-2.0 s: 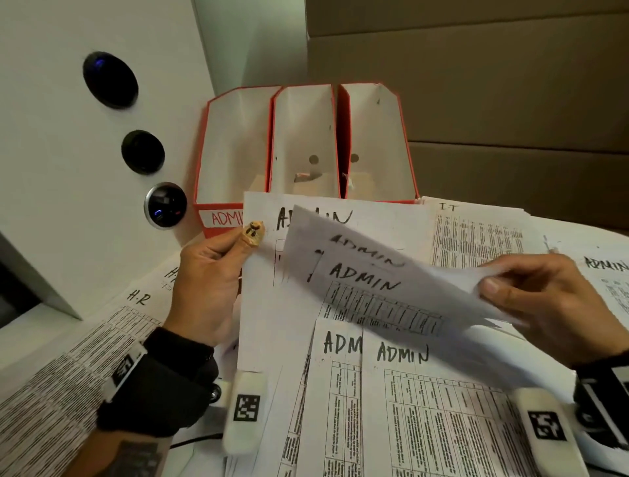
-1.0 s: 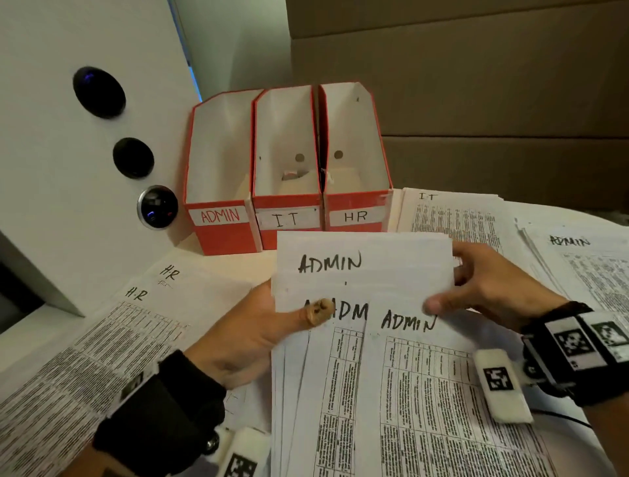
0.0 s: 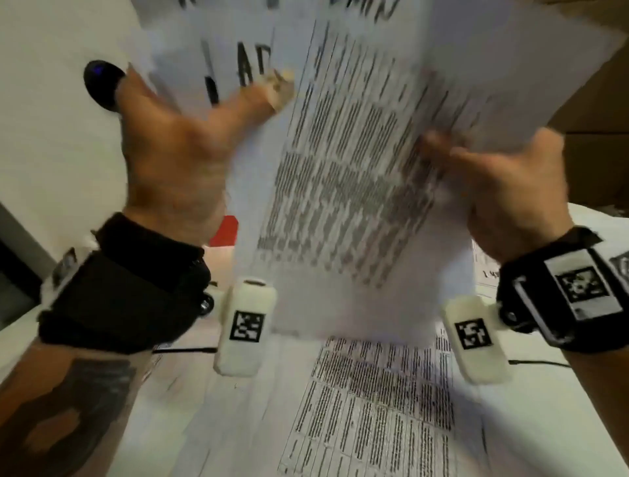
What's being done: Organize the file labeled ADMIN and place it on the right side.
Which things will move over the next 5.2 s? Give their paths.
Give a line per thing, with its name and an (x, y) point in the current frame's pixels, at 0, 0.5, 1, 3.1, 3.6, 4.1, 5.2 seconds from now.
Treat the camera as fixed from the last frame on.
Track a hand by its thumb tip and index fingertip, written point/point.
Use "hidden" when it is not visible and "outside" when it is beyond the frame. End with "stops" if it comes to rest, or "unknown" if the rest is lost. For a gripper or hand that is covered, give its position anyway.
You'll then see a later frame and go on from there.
stack of ADMIN papers: (381, 236) (372, 171) (373, 157) hidden (615, 299) stops
ADMIN sheet: (374, 408) (374, 408) (374, 408) (374, 408) (374, 408) (374, 408) (452, 380)

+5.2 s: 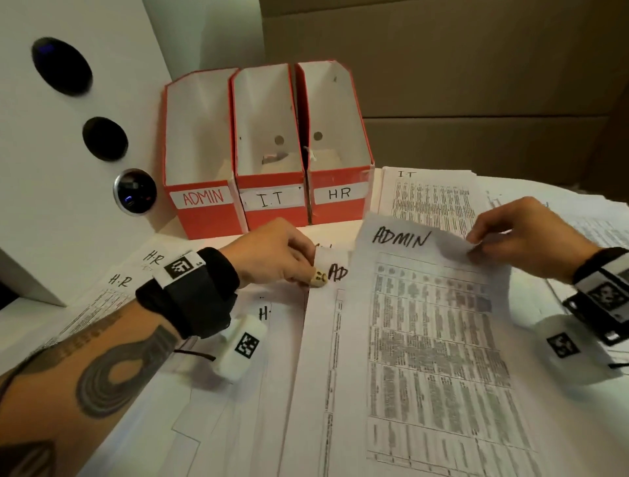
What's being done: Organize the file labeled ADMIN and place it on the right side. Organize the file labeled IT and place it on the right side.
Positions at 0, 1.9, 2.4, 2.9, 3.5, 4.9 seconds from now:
ADMIN sheet: (437, 354) hidden (553, 235) stops
stack of IT papers: hidden (364, 365) (364, 365) (353, 351) (334, 328) (369, 347)

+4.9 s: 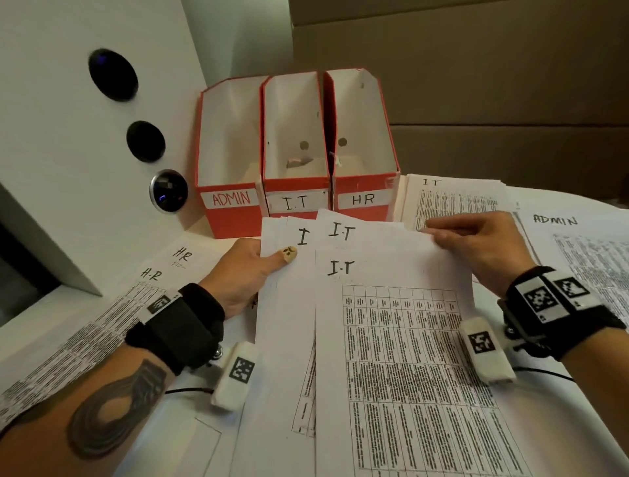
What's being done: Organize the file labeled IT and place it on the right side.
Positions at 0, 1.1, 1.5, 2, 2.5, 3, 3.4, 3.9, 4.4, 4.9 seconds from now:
stack of IT papers: (388, 354) (392, 354) (392, 343) (389, 342) (391, 340) (389, 334) (389, 336) (388, 336) (392, 342) (400, 348)
left hand: (291, 250)/(299, 243) (301, 244)/(306, 243) (294, 233)/(302, 230) (269, 218)/(275, 209) (285, 225)/(298, 226) (272, 220)/(283, 218) (284, 225)/(292, 218) (262, 210)/(283, 216) (309, 230)/(318, 231) (312, 262)/(318, 243)
right hand: (434, 234)/(429, 222) (427, 249)/(432, 219) (423, 218)/(431, 223) (451, 206)/(439, 219) (425, 219)/(432, 228) (443, 222)/(445, 218) (423, 208)/(415, 212) (440, 243)/(440, 210) (451, 240)/(445, 221) (463, 317)/(430, 252)

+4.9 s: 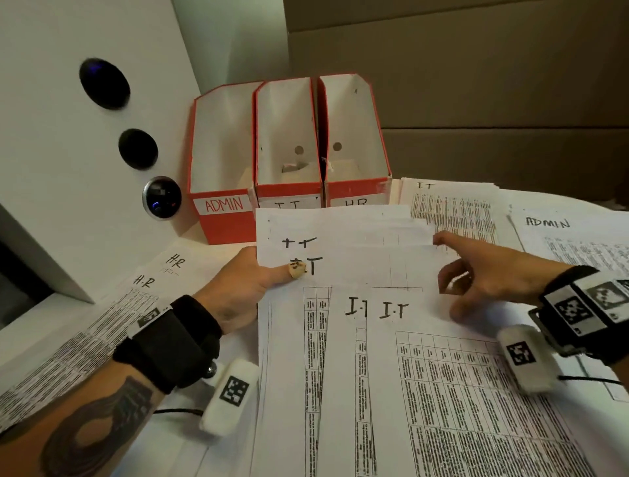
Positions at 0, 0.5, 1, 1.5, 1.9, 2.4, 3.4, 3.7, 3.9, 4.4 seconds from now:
stack of IT papers: (388, 354) (357, 323) (346, 141) (348, 156) (346, 180) (390, 132) (457, 219) (457, 219) (457, 219) hidden
IT sheet: hidden hidden (371, 380) (371, 380) (371, 380) (371, 380) (371, 380) (375, 371) (335, 356) (397, 199)
left hand: (302, 268)/(309, 249) (318, 262)/(309, 231) (268, 66)/(265, 77) (285, 150)/(274, 124) (313, 202)/(290, 168) (335, 212)/(322, 185) (312, 291)/(308, 245) (317, 289)/(315, 257) (302, 241)/(298, 236) (364, 202)/(357, 199)
right hand: (454, 321)/(421, 257) (410, 222)/(448, 190) (429, 127)/(427, 108) (409, 165)/(418, 139) (394, 186)/(406, 177) (436, 194)/(442, 156) (424, 224)/(428, 200) (363, 275)/(362, 247) (362, 273)/(358, 236) (434, 207)/(451, 178)

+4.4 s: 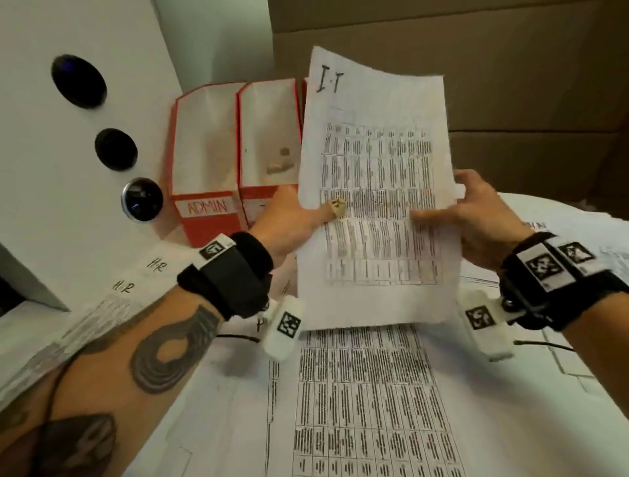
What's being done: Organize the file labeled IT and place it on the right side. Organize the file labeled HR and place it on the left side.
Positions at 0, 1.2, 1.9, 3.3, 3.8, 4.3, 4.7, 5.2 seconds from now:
IT sheet: (378, 202) (441, 198) hidden hidden hidden hidden hidden hidden
pair of IT sheets: (369, 393) (279, 334) (385, 288) (439, 197) stops
stack of HR papers: hidden hidden hidden (320, 370) (338, 310) (350, 313) (352, 329) (342, 320)
left hand: (348, 204)/(342, 201) (268, 180)/(263, 181) (287, 221)/(289, 216) (254, 289)/(259, 279) (279, 257)/(282, 258) (261, 240)/(265, 246) (286, 231)/(294, 247) (268, 275)/(268, 252)
right hand: (417, 209)/(433, 180) (386, 221)/(372, 212) (443, 252)/(444, 240) (381, 228)/(382, 211) (403, 231)/(401, 212) (431, 244)/(434, 237) (399, 255)/(416, 241) (457, 214)/(452, 205)

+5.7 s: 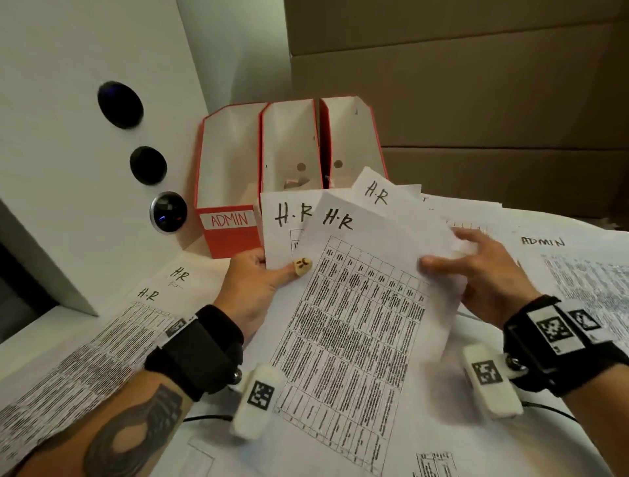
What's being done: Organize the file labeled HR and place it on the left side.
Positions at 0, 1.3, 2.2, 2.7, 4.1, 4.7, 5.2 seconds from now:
stack of HR papers: (354, 334) (384, 351) (382, 351) (377, 351) (381, 352) (367, 292) (359, 160)
left hand: (305, 264)/(300, 249) (289, 234)/(315, 243) (279, 225)/(310, 235) (285, 234)/(306, 237) (277, 246)/(286, 242) (298, 222)/(293, 203) (306, 171)/(313, 157)
right hand: (423, 263)/(436, 231) (436, 262)/(429, 234) (429, 259)/(430, 236) (427, 261)/(427, 240) (435, 237)/(430, 229) (404, 263)/(406, 233) (416, 159)/(436, 125)

